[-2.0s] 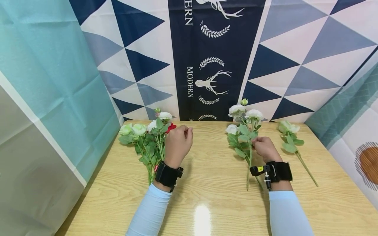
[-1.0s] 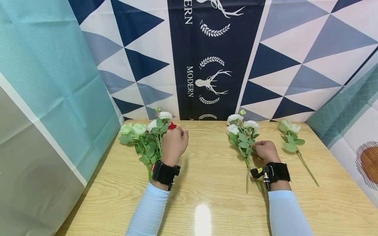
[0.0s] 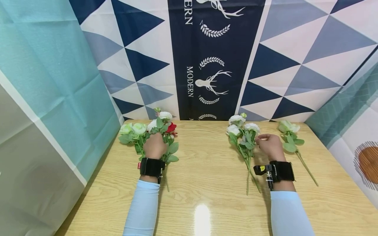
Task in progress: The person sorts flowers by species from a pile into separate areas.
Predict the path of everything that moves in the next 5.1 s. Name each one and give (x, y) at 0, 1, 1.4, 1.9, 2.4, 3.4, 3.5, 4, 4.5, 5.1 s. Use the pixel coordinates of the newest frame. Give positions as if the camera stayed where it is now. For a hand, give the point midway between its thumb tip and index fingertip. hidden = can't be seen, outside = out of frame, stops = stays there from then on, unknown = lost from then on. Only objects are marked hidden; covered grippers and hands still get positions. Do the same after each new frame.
white rose sprig with two blooms and a bud: (159, 130) (159, 130) (161, 130) (160, 125) (166, 116) (196, 122) (197, 123) (198, 123) (201, 123) (203, 123)
left hand: (171, 145) (169, 146) (170, 145) (168, 138) (174, 125) (204, 132) (204, 132) (206, 133) (207, 134) (209, 135)
right hand: (262, 138) (261, 132) (260, 131) (261, 129) (257, 126) (211, 145) (210, 147) (209, 151) (212, 150) (214, 147)

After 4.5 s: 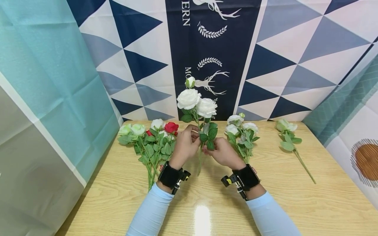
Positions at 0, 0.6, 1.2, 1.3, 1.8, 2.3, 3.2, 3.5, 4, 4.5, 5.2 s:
white rose sprig with two blooms and a bud: (200, 123) (201, 123) (197, 120) (195, 119) (203, 118) (232, 119) (241, 129) (241, 130) (245, 126) stops
single white rose: (157, 145) (157, 145) (157, 145) (157, 145) (157, 145) (157, 145) (157, 145) (157, 145) (157, 145) (157, 145) (158, 136)
left hand: (206, 134) (207, 135) (205, 127) (205, 127) (201, 128) (189, 123) (183, 122) (183, 122) (174, 128) (166, 137) (164, 147)
right hand: (210, 150) (212, 146) (211, 145) (210, 146) (218, 143) (250, 138) (258, 150) (256, 153) (257, 150) (251, 140) (247, 137)

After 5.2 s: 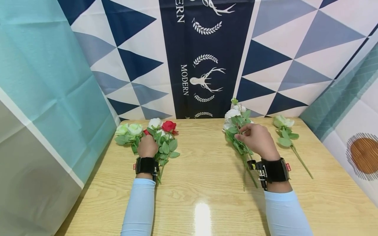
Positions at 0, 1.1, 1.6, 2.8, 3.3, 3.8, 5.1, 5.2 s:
single white rose: (155, 136) (151, 128) (159, 119) (197, 122) (211, 128) (205, 135) (199, 121) (200, 120)
left hand: (161, 146) (160, 134) (166, 121) (207, 130) (215, 135) (211, 138) (211, 130) (211, 128)
right hand: (244, 135) (262, 118) (258, 119) (220, 127) (219, 129) (216, 131) (211, 133) (212, 132)

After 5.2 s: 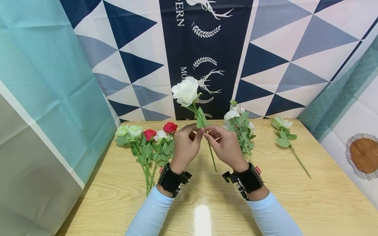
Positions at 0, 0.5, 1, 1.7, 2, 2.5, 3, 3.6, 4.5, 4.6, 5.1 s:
single white rose: (200, 120) (224, 114) (255, 124) (256, 137) (255, 139) (254, 140) stops
left hand: (210, 128) (191, 121) (188, 120) (190, 122) (191, 123) (191, 124) (185, 124) (174, 137) (175, 157) (175, 157) (175, 152)
right hand: (211, 132) (233, 122) (264, 128) (265, 143) (261, 144) (261, 144) (262, 142) (259, 132) (246, 127) stops

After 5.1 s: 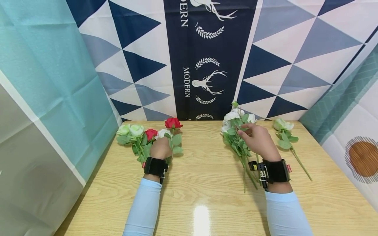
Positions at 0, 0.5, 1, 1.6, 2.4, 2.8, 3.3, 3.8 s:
red rose: (172, 142) (179, 130) (191, 126) (194, 125) (197, 130) (193, 126) (195, 130) (197, 139)
left hand: (175, 152) (183, 143) (199, 138) (202, 137) (207, 142) (206, 137) (208, 143) (183, 138)
right hand: (245, 129) (236, 131) (213, 142) (201, 153) (208, 147) (210, 148) (208, 145) (211, 153)

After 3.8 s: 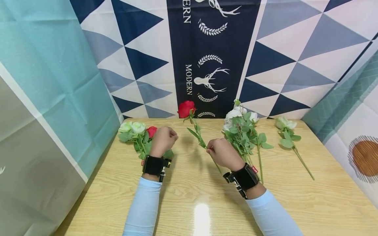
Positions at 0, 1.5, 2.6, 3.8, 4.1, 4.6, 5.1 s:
red rose: (199, 137) (198, 157) stops
single white rose: hidden (165, 139) (176, 123) (208, 134) (205, 129) (199, 124) (216, 117)
left hand: (185, 136) (168, 139) (181, 119) (210, 135) (210, 131) (202, 125) (178, 123)
right hand: (213, 151) (215, 168) (202, 149) (213, 147) (214, 146) (216, 142) (230, 133)

